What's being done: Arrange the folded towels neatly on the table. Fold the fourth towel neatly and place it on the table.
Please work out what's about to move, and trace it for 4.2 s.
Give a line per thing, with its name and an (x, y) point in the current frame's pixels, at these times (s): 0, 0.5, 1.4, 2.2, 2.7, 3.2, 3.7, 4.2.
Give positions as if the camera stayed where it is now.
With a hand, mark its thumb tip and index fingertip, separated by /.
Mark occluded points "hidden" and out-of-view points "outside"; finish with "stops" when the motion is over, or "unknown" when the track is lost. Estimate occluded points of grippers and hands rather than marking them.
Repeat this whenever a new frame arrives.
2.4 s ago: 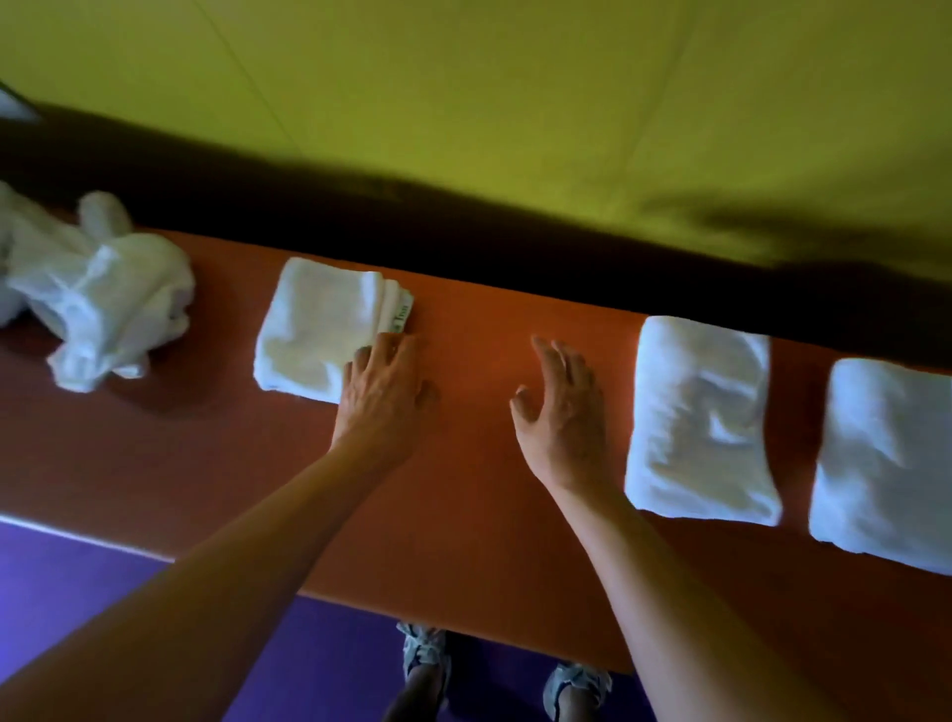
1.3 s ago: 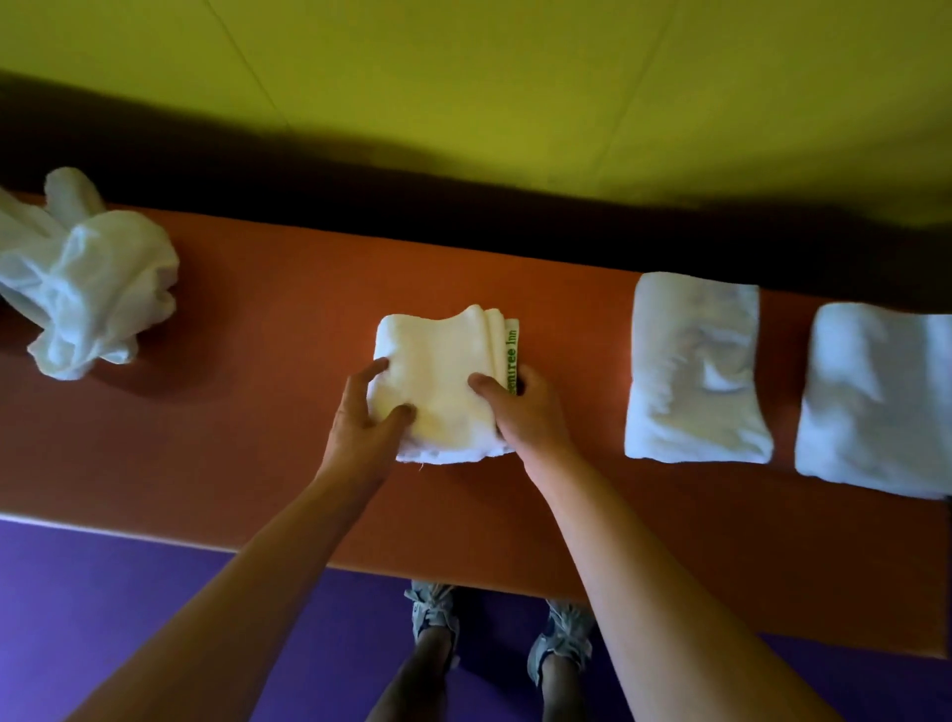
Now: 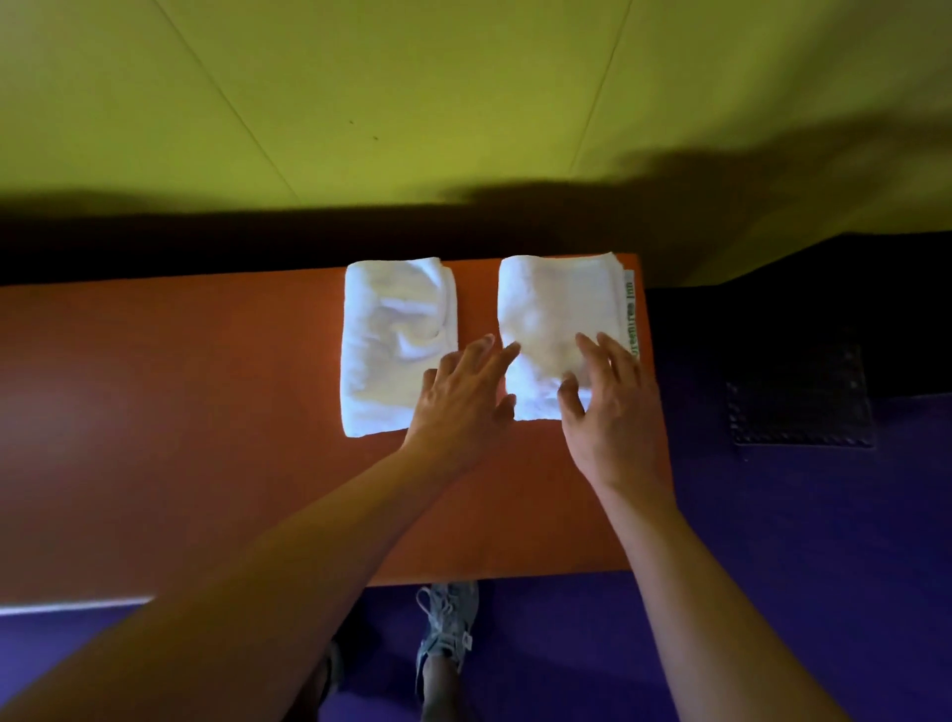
left hand: (509, 396)/(513, 336) (275, 408)/(267, 347) outside outside outside outside unknown
right hand: (570, 378)/(587, 340) (349, 353)/(354, 301) outside outside outside outside outside outside

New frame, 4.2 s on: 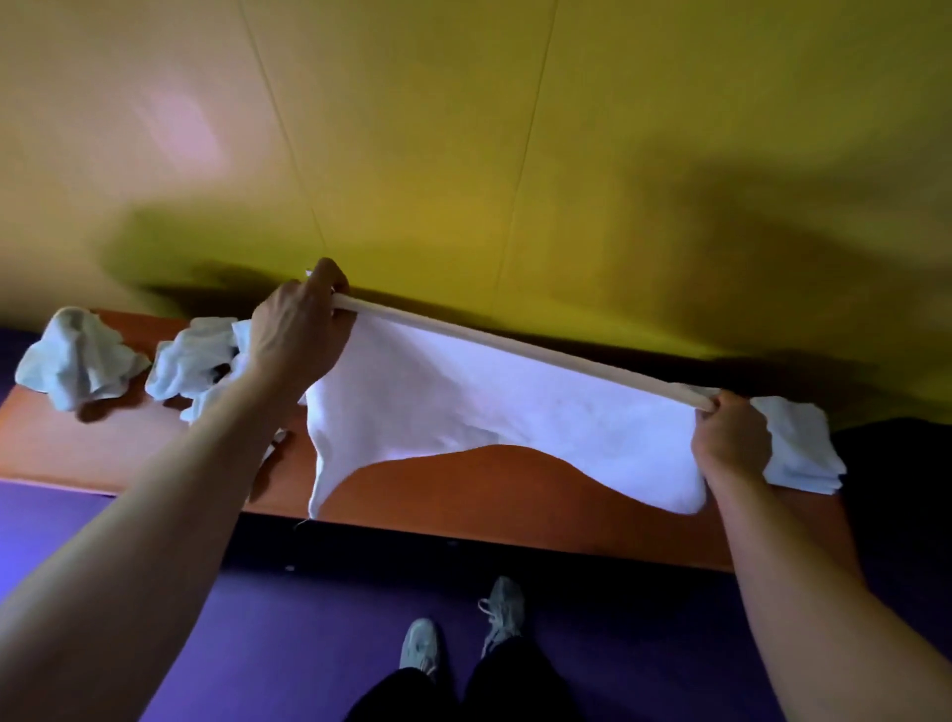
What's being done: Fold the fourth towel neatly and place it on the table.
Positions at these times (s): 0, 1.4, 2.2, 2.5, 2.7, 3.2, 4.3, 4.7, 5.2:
white towel with small label: (503, 399) (498, 439) (493, 453) (493, 453) (494, 454) (527, 461) (454, 466) (444, 465) (446, 470)
left hand: (343, 305)/(337, 290) (356, 489)/(370, 485) (594, 544)/(596, 523) (634, 566)/(643, 525) (629, 563)/(642, 540) (656, 529)/(644, 530) (392, 508)/(396, 503) (355, 507)/(355, 508) (372, 503)/(352, 492)
right hand: (710, 412)/(714, 411) (635, 507)/(639, 505) (652, 458)/(648, 453) (638, 419)/(641, 412) (627, 416)/(635, 413) (674, 394)/(670, 389) (433, 347)/(434, 345) (411, 362)/(414, 358) (402, 374)/(421, 379)

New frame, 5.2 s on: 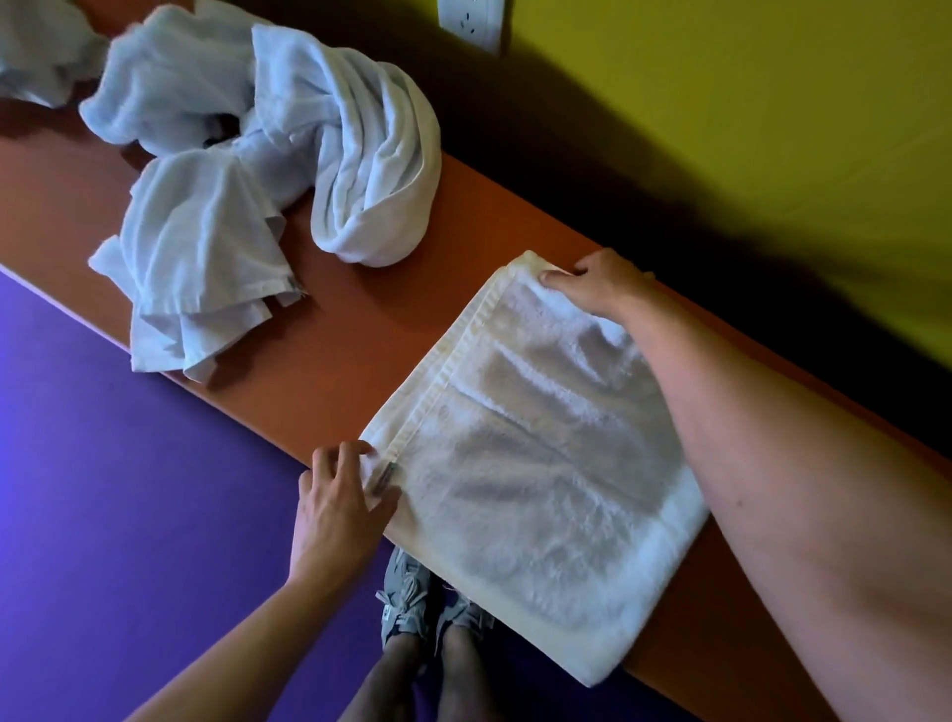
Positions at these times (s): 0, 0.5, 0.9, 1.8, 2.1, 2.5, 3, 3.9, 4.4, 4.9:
white towel with small label: (535, 454) (546, 446) (552, 436) (554, 514) (567, 543) (583, 472) (573, 452) (586, 466) (592, 486) (583, 562)
left hand: (398, 488)/(373, 454) (396, 480)/(372, 466) (380, 474)/(355, 484) (361, 535)/(347, 548) (348, 545)/(372, 543) (444, 375)/(437, 385) (528, 470)/(551, 442) (530, 583)/(547, 525) (501, 601)/(513, 570) (508, 515)/(488, 522)
right hand: (541, 270)/(569, 293) (590, 253)/(604, 236) (639, 545)/(669, 528) (660, 721)/(670, 709) (768, 718)/outside (795, 500)/(782, 498) (682, 449)/(688, 412) (570, 595)/(606, 565) (572, 653)/(588, 597) (614, 647)/(612, 622)

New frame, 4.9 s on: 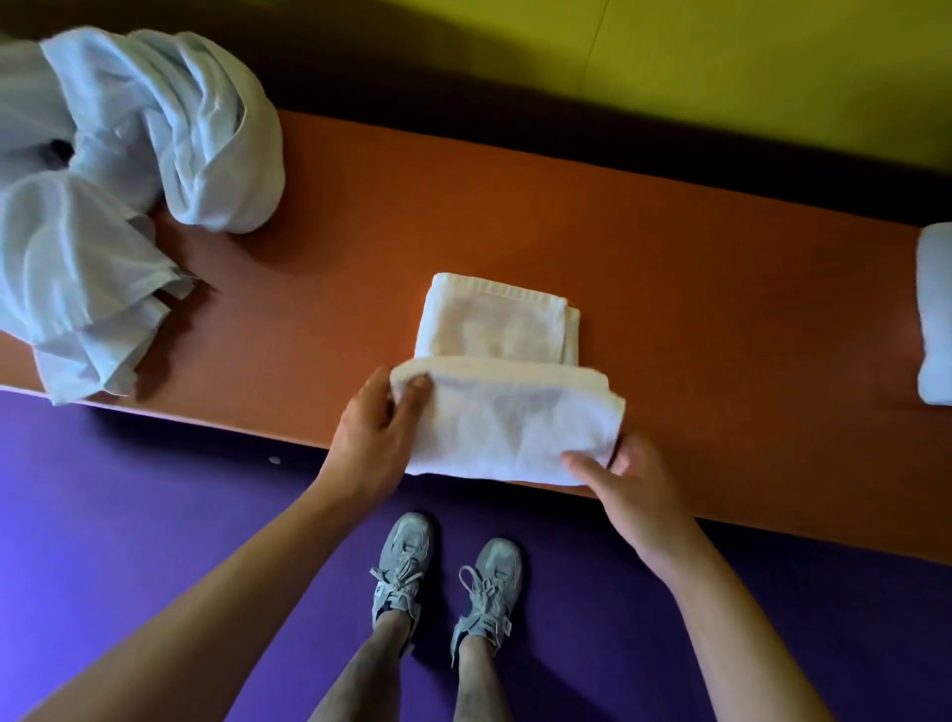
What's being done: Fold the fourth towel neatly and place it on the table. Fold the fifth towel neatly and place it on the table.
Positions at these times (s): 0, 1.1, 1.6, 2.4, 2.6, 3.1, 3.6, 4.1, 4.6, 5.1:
white towel with small label: (503, 390) (530, 409) (820, 488) outside outside outside outside stops
left hand: (421, 376)/(416, 398) (471, 394)/(463, 380) (796, 490)/(794, 450) outside outside outside outside outside (280, 459)/(236, 353) (103, 339)/(71, 287)
right hand: (558, 453)/(553, 436) (608, 409)/(602, 423) outside outside outside outside outside outside (460, 270)/(431, 179) (203, 203)/(189, 167)

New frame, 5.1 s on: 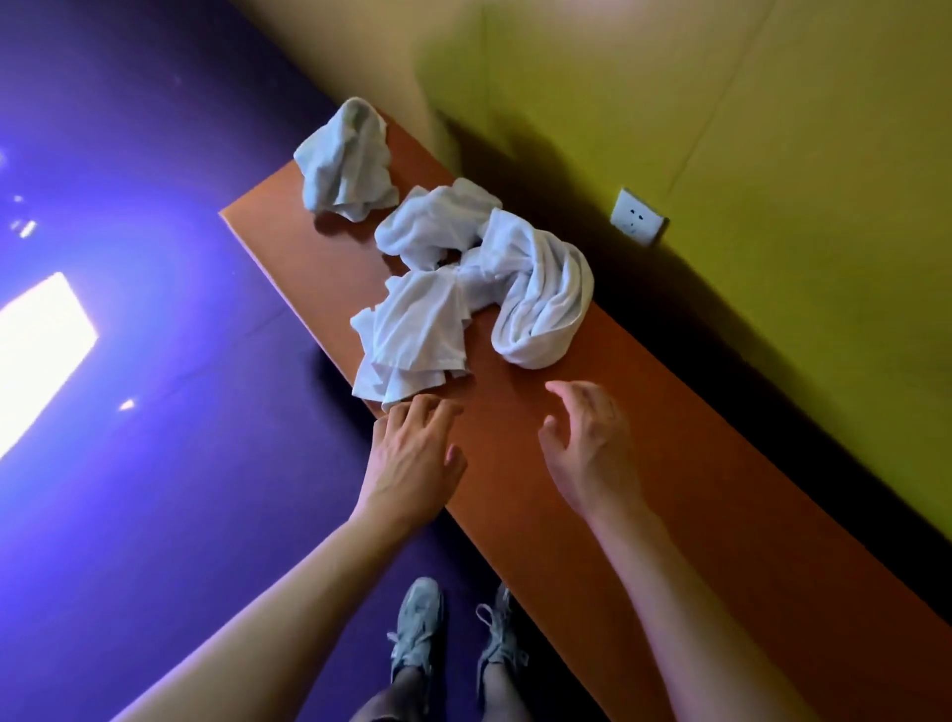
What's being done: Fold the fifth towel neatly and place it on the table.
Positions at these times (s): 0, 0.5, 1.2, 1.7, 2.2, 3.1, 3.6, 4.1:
white towel with ribbed hem: (414, 333) (414, 327) (412, 359) (501, 488) (836, 666) outside (675, 635) (686, 604)
left hand: (455, 451)/(457, 410) (409, 364)/(430, 327) (432, 329)/(416, 340) (563, 368)/(585, 307) outside (513, 512)/(469, 557) (568, 391)/(552, 406) (605, 366)/(592, 349)
right hand: (551, 417)/(554, 386) (489, 379)/(491, 354) (491, 385)/(498, 379) (641, 349)/(631, 368) outside outside outside outside

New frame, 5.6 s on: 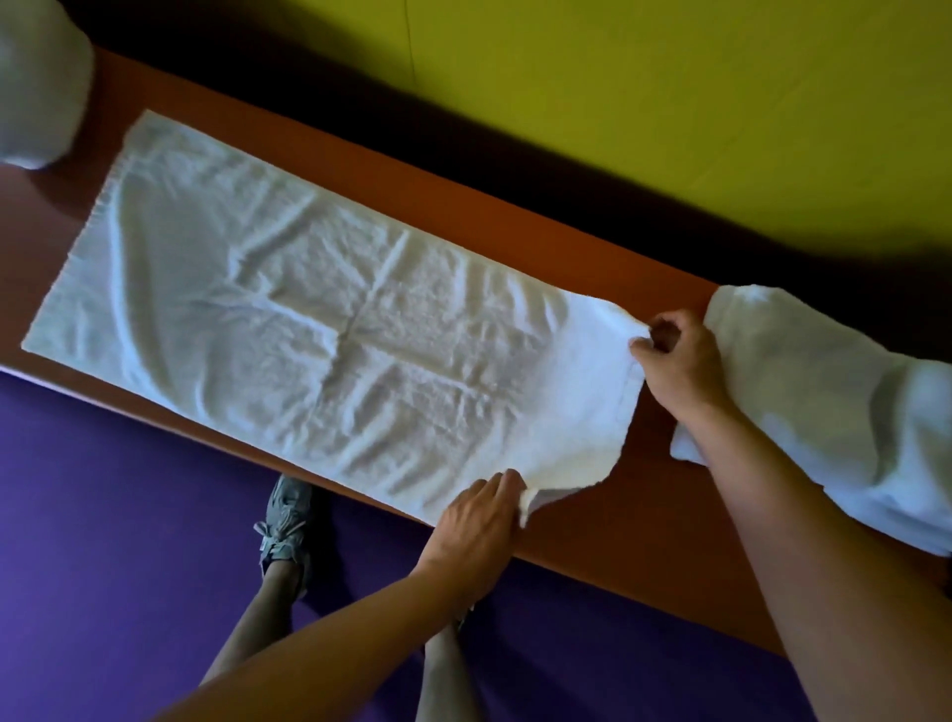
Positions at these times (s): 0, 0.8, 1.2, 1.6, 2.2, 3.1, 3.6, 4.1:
white towel with ribbed hem: (350, 330) (145, 267) (97, 268) (155, 277) (219, 283) (155, 318) (209, 301) (233, 306)
left hand: (508, 508)/(519, 499) (37, 322)/(95, 372) outside/(2, 354) (4, 319)/(17, 343) (46, 336)/(46, 343) outside (62, 231)/(77, 229) (206, 382)/(233, 335)
right hand: (636, 337)/(651, 320) (296, 87)/(294, 99) (112, 58)/(117, 66) (124, 129)/(122, 99) (275, 424)/(298, 439) (354, 375)/(334, 374) (360, 280)/(363, 263) (332, 291)/(334, 252)

